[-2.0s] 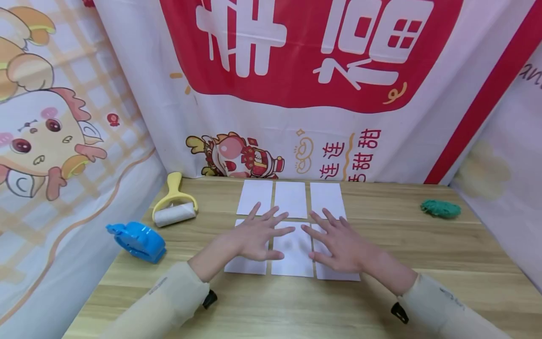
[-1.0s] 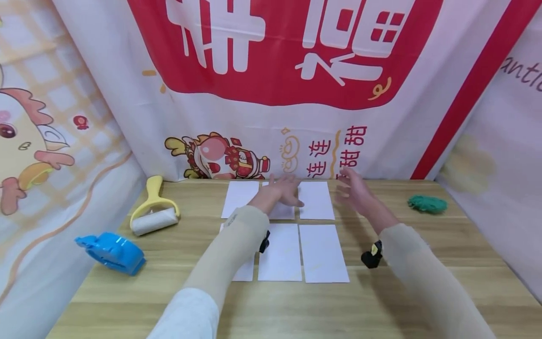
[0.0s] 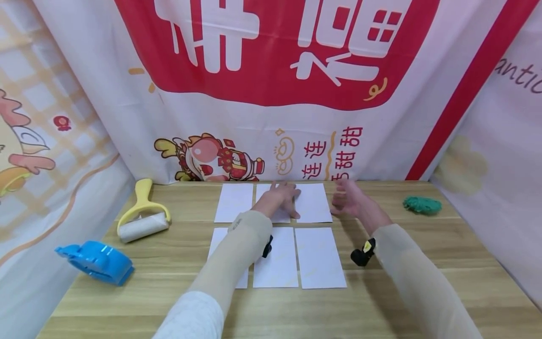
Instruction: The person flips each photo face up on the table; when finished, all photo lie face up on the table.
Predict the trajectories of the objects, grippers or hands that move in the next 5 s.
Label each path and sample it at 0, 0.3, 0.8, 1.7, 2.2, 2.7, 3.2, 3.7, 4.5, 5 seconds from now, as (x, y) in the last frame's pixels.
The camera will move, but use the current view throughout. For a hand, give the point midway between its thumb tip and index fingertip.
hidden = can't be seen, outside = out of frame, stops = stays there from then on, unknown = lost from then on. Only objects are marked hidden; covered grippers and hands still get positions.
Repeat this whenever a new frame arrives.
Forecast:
pink photo of silhouetted people: (313, 203) (313, 203) (313, 202) (320, 197) (319, 190) (310, 188) (315, 196) (318, 201) stops
left hand: (296, 204) (296, 204) (296, 204) (303, 196) (301, 174) (301, 186) (296, 193) (302, 191) (303, 203) (288, 195)
right hand: (332, 185) (330, 187) (325, 199) (331, 196) (328, 195) (311, 201) (307, 206) (308, 210) (307, 209) (300, 194)

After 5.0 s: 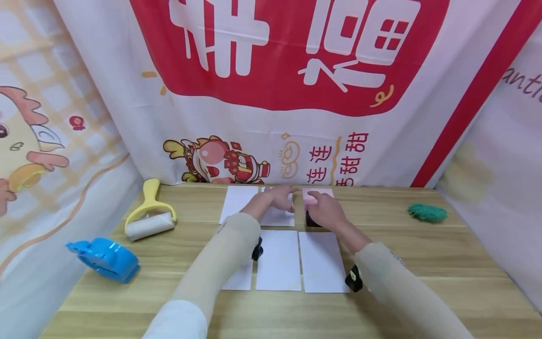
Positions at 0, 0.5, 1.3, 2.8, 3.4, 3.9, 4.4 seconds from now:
blue photo of people by a building: (278, 208) (278, 208) (276, 206) (289, 199) (270, 190) (278, 200) (280, 207)
left hand: (292, 198) (266, 204) (265, 207) (275, 173) (269, 183) stops
right hand: (304, 197) (285, 191) (289, 194) (296, 189) (275, 188) (268, 194) (269, 215)

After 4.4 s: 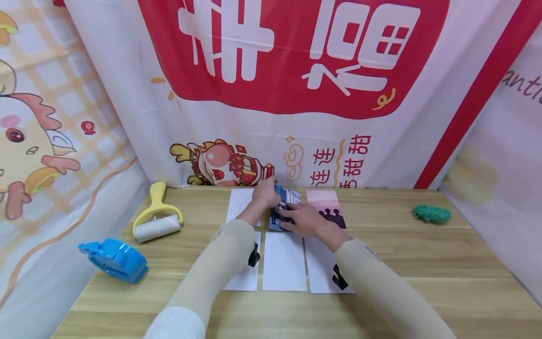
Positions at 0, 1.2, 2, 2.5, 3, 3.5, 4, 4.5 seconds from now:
left hand: (273, 189) (274, 203) (265, 199) (242, 202) (240, 204) (240, 203) (246, 201) (249, 181)
right hand: (274, 217) (278, 217) (272, 201) (254, 195) (254, 200) (256, 200) (256, 199) (252, 189)

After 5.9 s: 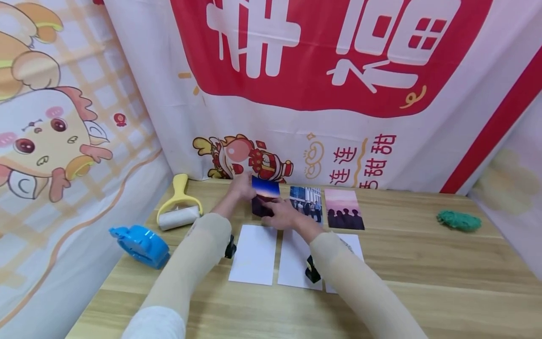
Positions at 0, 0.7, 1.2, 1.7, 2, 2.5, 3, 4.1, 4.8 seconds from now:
dark photo of a ramen bowl: (346, 259) (346, 259) (346, 259) (346, 259) (346, 259) (346, 259) (346, 259) (361, 265) (351, 260)
left hand: (249, 183) (255, 196) (255, 198) (272, 194) (316, 224) (335, 257) (339, 257) (344, 256) (353, 227)
right hand: (257, 209) (254, 212) (256, 209) (305, 195) (336, 210) (363, 234) (370, 239) (369, 248) (352, 239)

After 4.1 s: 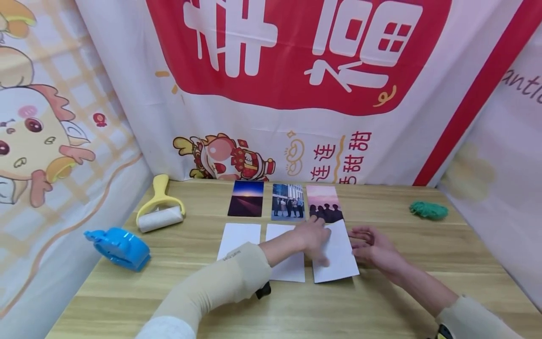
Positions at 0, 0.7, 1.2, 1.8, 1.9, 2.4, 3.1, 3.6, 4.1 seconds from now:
dark photo of a ramen bowl: (334, 251) (324, 247) (331, 253) (330, 256) (329, 256) (336, 257) stops
left hand: (324, 248) (332, 220) (319, 221) (313, 235) (311, 244) (317, 248) (311, 231) (278, 245) (275, 251)
right hand: (347, 239) (331, 231) (320, 238) (321, 261) (321, 262) (326, 263) (320, 241) (292, 234) (297, 242)

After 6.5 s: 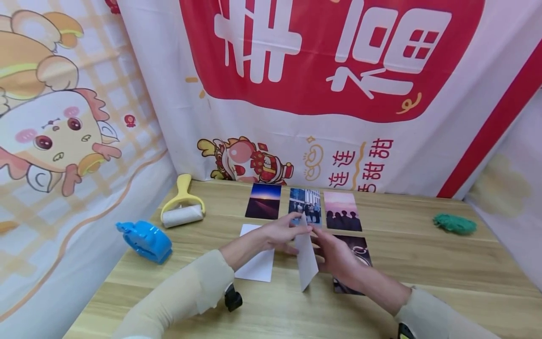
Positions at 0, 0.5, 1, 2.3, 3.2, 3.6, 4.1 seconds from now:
right hand: (308, 226) (299, 239) (291, 264) (296, 257) (275, 238) (279, 237) (269, 239)

